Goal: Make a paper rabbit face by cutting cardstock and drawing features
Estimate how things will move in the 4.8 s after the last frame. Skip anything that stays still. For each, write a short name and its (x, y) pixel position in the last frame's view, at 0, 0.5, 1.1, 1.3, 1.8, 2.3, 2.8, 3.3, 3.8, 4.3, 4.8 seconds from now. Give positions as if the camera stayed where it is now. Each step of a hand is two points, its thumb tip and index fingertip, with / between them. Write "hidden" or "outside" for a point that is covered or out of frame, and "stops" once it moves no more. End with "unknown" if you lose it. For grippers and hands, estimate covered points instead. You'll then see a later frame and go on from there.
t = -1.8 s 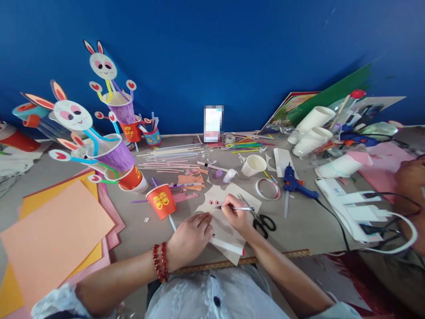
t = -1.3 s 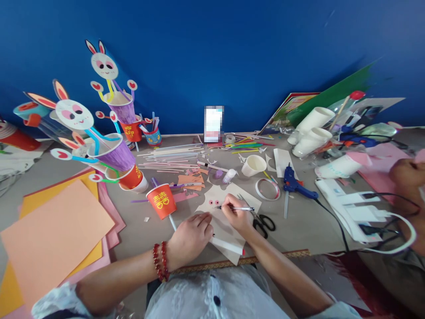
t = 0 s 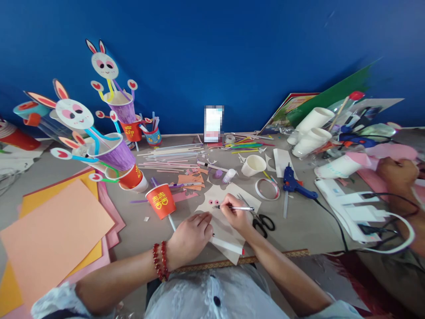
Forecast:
black gel pen: (236, 207) (240, 204) (241, 204) (243, 204) (262, 223) (266, 249) (269, 257) (277, 216) (241, 177) (217, 151) (217, 151)
white marker with red end: (226, 245) (226, 244) (225, 244) (226, 241) (221, 241) (235, 266) (236, 253) (213, 217) (216, 225) (247, 242) (240, 225)
red marker cap: hidden hidden hidden hidden hidden hidden hidden hidden hidden (218, 251) (203, 251)
left hand: (208, 231)/(209, 228) (208, 230)/(209, 227) (207, 230)/(209, 228) (206, 231)/(209, 228) (211, 233)/(215, 232) (227, 247)/(224, 242) (233, 263)/(235, 252) (210, 224)/(213, 219) (210, 234)/(210, 234) (231, 255)/(223, 258) (213, 250)/(205, 261)
right hand: (223, 204)/(226, 211) (227, 198)/(228, 200) (227, 198)/(228, 199) (230, 197)/(231, 199) (248, 218)/(244, 219) (247, 246)/(244, 249) (240, 251)/(239, 259) (264, 210)/(258, 209) (228, 157)/(222, 155) (234, 243)/(234, 249) unknown

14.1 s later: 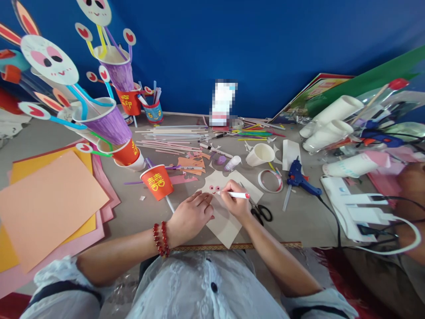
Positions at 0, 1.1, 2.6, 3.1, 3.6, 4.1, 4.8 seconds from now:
right hand: (223, 191)/(227, 197) (223, 191)/(226, 197) (224, 191)/(227, 196) (221, 191)/(224, 197) (221, 192)/(224, 197) (223, 191)/(226, 197) (225, 186)/(227, 186)

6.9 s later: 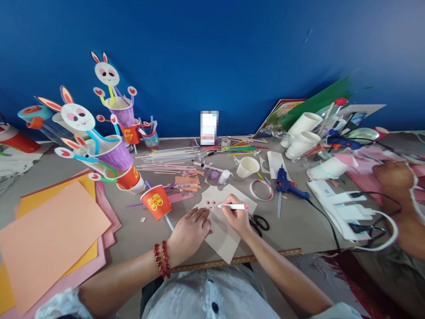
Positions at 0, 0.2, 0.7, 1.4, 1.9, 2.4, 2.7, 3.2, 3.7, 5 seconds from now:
white marker with red end: (233, 206) (234, 205) (223, 206) (222, 206) (224, 206) (226, 205) (236, 201) (239, 204) (238, 227) (252, 247)
left hand: (210, 229)/(207, 223) (209, 229)/(207, 222) (210, 231)/(208, 221) (210, 231)/(208, 221) (210, 231)/(208, 221) (210, 231)/(208, 222) (210, 230)/(208, 223) (209, 230)/(208, 224) (211, 233)/(211, 226) (225, 253)/(218, 255)
right hand: (223, 204)/(226, 211) (223, 203)/(227, 209) (214, 205)/(216, 210) (213, 205)/(216, 210) (214, 205)/(217, 210) (217, 204)/(220, 208) (224, 199)/(226, 202) (228, 198)/(227, 196) (229, 220)/(221, 215) (237, 242)/(239, 250)

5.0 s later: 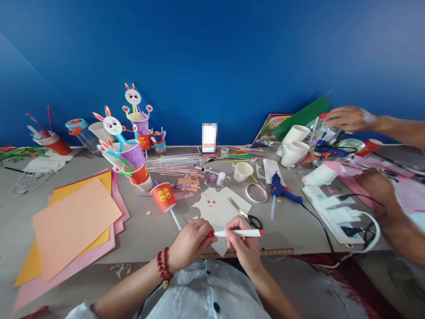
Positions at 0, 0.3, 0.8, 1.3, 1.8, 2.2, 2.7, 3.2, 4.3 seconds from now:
white marker with red end: (239, 233) (234, 237) (220, 240) (214, 232) (209, 225) (195, 162) hidden hidden hidden
red marker cap: (210, 235) (211, 243) (200, 241) hidden hidden hidden hidden hidden hidden
left hand: (217, 237)/(211, 242) (220, 249)/(212, 249) (214, 249)/(204, 244) (207, 247)/(224, 231) (206, 224)/(204, 227) (186, 168)/(187, 170) (209, 165)/(208, 158) (208, 205)/(208, 196) (209, 211)/(211, 200)
right hand: (226, 228)/(229, 236) (220, 234)/(222, 243) (225, 231)/(226, 244) (203, 251)/(208, 255) (212, 224)/(216, 226) (237, 213)/(234, 211) (238, 221)/(235, 225) (229, 219)/(226, 220) (225, 221)/(221, 220)

